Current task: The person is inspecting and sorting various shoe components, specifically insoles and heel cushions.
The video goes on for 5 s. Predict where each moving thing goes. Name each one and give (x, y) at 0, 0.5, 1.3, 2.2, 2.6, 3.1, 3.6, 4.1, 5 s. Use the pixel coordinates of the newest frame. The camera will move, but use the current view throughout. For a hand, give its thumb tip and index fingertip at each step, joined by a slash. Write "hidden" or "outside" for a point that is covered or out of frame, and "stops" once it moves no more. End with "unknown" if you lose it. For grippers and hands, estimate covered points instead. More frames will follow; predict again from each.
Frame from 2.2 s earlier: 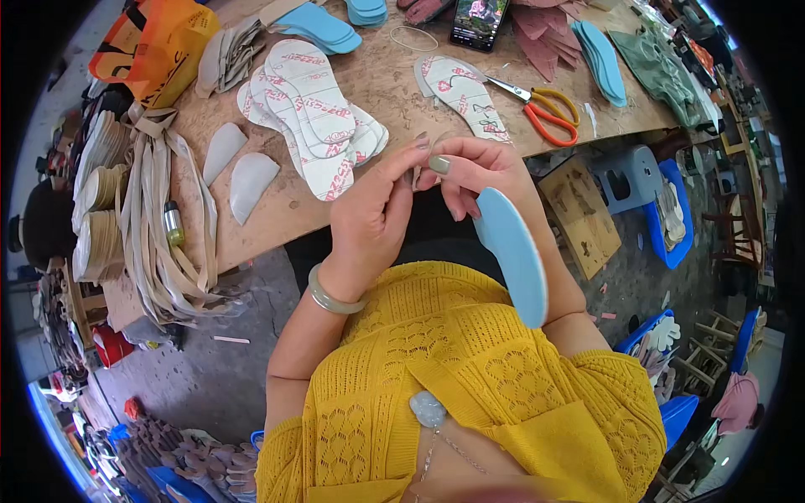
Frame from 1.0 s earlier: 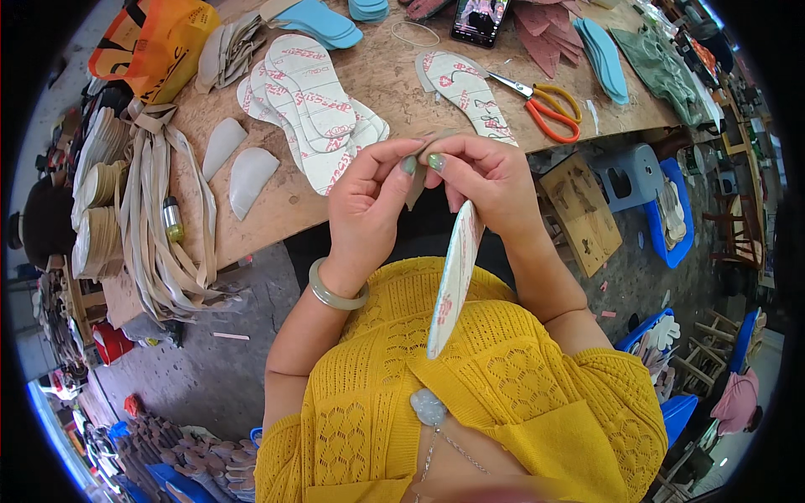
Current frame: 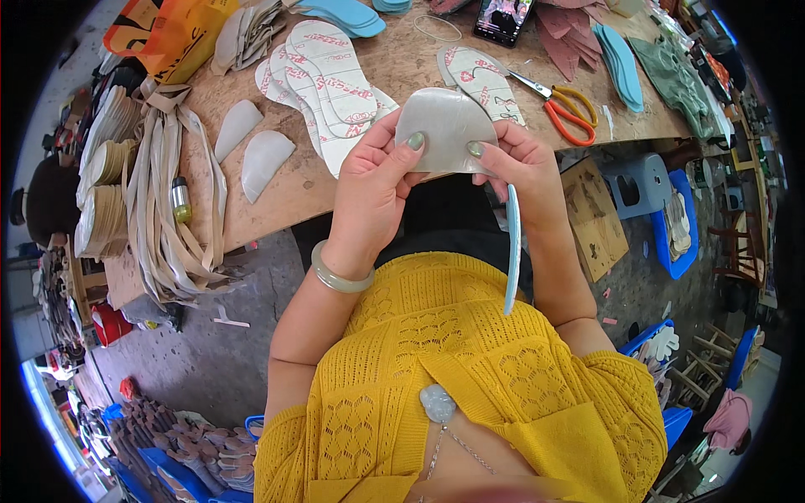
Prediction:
blue insole with white printed backing: (513, 249) (480, 261) (478, 254) (502, 252) (494, 254) (441, 269) (455, 277) (524, 263) (440, 170)
beige half-round cushion piece: (445, 130) (442, 138) (443, 142) (443, 150) (446, 149) (433, 180) (430, 180) (435, 173) (395, 143)
left hand: (417, 139)/(415, 107) (417, 151)/(423, 110) (421, 160)/(443, 128) (421, 163)/(450, 133) (424, 164)/(452, 136) (431, 149)/(439, 137) (419, 144)/(446, 133) (419, 142)/(446, 125) (389, 138)/(397, 109)
right hand: (482, 150)/(470, 142) (483, 140)/(475, 126) (463, 140)/(443, 132) (473, 140)/(453, 134) (471, 138)/(455, 140) (451, 161)/(443, 152) (442, 167)/(435, 161) (470, 149)/(453, 150) (477, 209)/(444, 203)

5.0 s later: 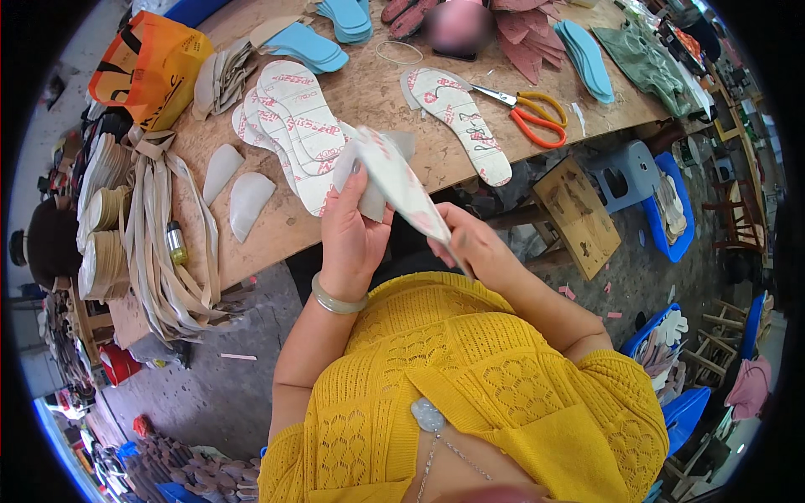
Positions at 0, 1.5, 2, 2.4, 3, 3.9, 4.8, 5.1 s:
blue insole with white printed backing: (409, 195) (550, 181) (557, 140) (440, 119) (468, 143) (432, 176) (419, 177) (459, 153)
beige half-round cushion piece: (365, 174) (436, 214) (397, 185) (399, 197) (382, 149) (377, 126) (365, 125) (378, 145)
left hand: (358, 170)/(364, 140) (423, 199)/(445, 174) (367, 163)/(391, 142) (386, 179)/(416, 151) (332, 125)/(368, 94) (338, 117)/(375, 78) (325, 124)/(373, 91) (327, 121)/(369, 92)
right hand: (446, 228)/(418, 225) (466, 201)/(473, 168) (564, 173)/(586, 150) (422, 214)/(430, 122) (472, 214)/(497, 154) (447, 237)/(467, 183) (440, 233)/(453, 175) (452, 227)/(478, 168)

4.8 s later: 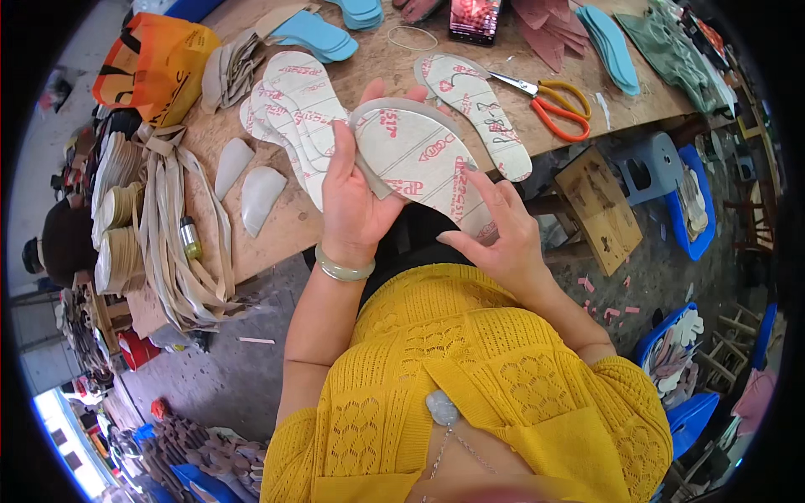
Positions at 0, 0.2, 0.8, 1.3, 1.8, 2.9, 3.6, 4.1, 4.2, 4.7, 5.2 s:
blue insole with white printed backing: (434, 170) (475, 145) (439, 169) (437, 171) (430, 171) (484, 109) stops
beige half-round cushion piece: (377, 116) (391, 136) (384, 112) (392, 109) (390, 110) (429, 77) stops
pale gray half-round cushion piece: (262, 197) (262, 197) (262, 197) (262, 197) (262, 197) (267, 187) (234, 174) stops
beige half-round cushion piece: hidden hidden hidden hidden hidden hidden hidden hidden hidden (193, 93) (318, 150)
tan half-round fabric cushion piece: hidden hidden hidden hidden hidden hidden hidden hidden hidden (191, 92) (309, 157)
left hand: (331, 120)/(382, 83) (333, 116)/(378, 83) (341, 116)/(390, 81) (388, 129)/(405, 102) (387, 144)/(397, 114) (262, 199)/(245, 204) (218, 122)/(202, 111) (223, 80)/(215, 74) (221, 85)/(215, 78) (188, 101)/(186, 89) (289, 183)/(293, 136)
right hand: (455, 231)/(469, 172) (467, 226)/(495, 165) (453, 234)/(474, 178) (459, 229)/(470, 178) (456, 228)/(461, 177) (370, 187)/(360, 182) (398, 168)/(390, 161) (392, 175)/(383, 162) (422, 148)/(414, 122) (481, 6)/outside (469, 25)/outside

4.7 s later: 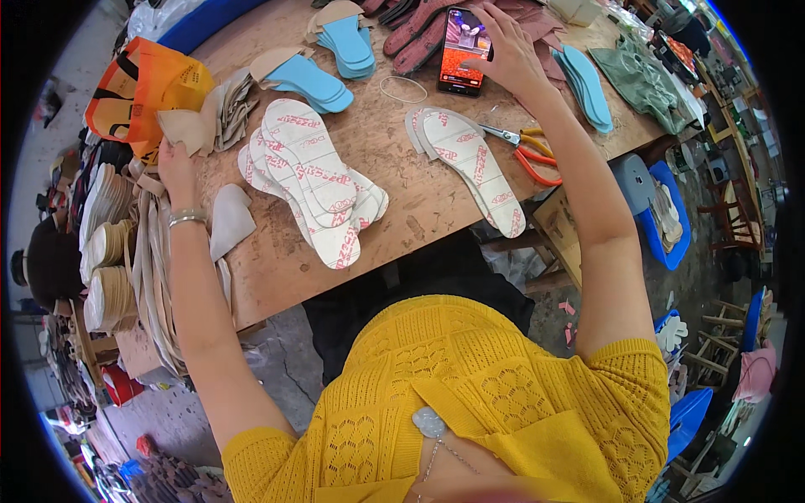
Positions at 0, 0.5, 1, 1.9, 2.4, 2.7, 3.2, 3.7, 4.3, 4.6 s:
beige half-round cushion piece: (186, 131) (325, 207) (414, 237) (424, 200) (419, 241) (426, 253) (457, 221) (448, 226) (441, 200) (432, 213)
tan half-round fabric cushion piece: (186, 131) (325, 214) (378, 223) (341, 201) (288, 265) stops
clear plastic backing film: hidden hidden hidden hidden hidden hidden hidden hidden (439, 208) (448, 227)
left hand: (182, 139)/(180, 126) (300, 240)/(299, 192) (378, 228)/(396, 199) (307, 208)/(315, 184) (316, 264)/(278, 222) (410, 243)/(413, 219) (428, 254)/(463, 217) (421, 256)/(450, 219) (414, 233)/(421, 201) (405, 224)/(419, 201)
right hand: (472, 60)/(487, 8) (465, 86)/(468, 33) (418, 220)/(407, 204) (450, 181)/(444, 174) (439, 211)/(432, 205) (435, 221)/(431, 214) (461, 239)/(447, 227) (452, 244)/(439, 240) (439, 234)/(433, 229) (454, 243)/(445, 236)

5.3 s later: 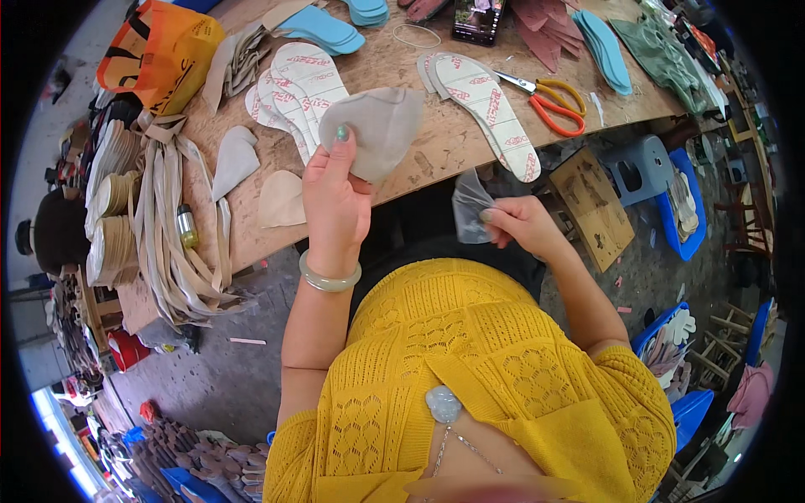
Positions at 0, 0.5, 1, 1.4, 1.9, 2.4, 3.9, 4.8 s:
beige half-round cushion piece: (374, 130) (403, 163) (396, 196) (403, 224) (411, 258) (385, 231) (345, 170) (339, 176)
white insole with red print: (312, 86) (312, 86) (312, 86) (312, 86) (312, 86) (312, 86) (310, 91) (296, 61)
left hand: (345, 136)/(359, 119) (381, 155)/(386, 139) (380, 190)/(372, 167) (435, 238)/(417, 230) (426, 231)/(420, 233) (317, 246)/(397, 180) (335, 169)/(344, 153) (333, 188)/(339, 166)
right hand: (488, 212)/(496, 228) (409, 162)/(403, 145) (428, 198)/(429, 194) (426, 243)/(446, 231) (429, 257)/(451, 239) (411, 228)/(421, 220) (329, 123)/(332, 86) (312, 64)/(316, 20)

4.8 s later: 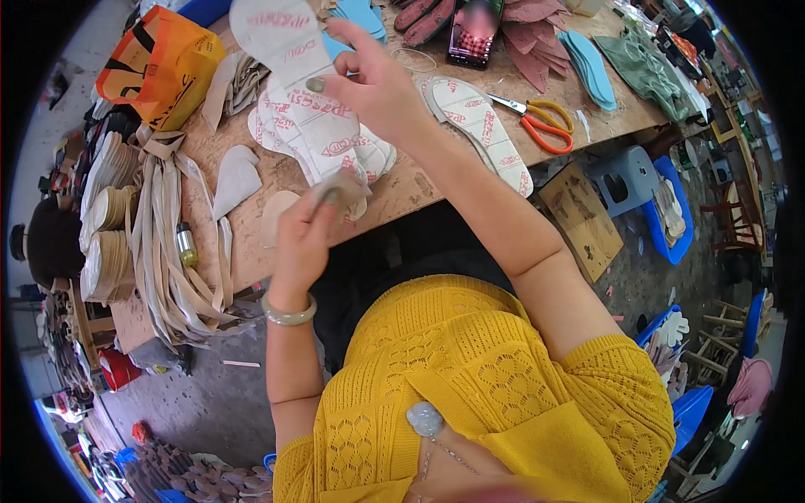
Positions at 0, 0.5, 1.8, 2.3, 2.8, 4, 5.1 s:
beige half-round cushion piece: (343, 196) (362, 236) (390, 131) (389, 130) (395, 137) (417, 173) (436, 113)
white insole with red print: (306, 82) (346, 140) (445, 195) (446, 198) (447, 204) (463, 222) (479, 183)
left hand: (337, 207)/(343, 187) (350, 200)/(376, 173) (366, 135)/(406, 109) (373, 139)/(413, 112) (393, 159)/(409, 136) (402, 203)/(408, 180) (405, 198)/(384, 163)
right hand: (322, 85)/(325, 42) (400, 190)/(367, 150) (472, 217)/(461, 203) (467, 217)/(456, 203) (456, 221)/(450, 210) (481, 202)/(472, 198) (481, 204)/(476, 166)

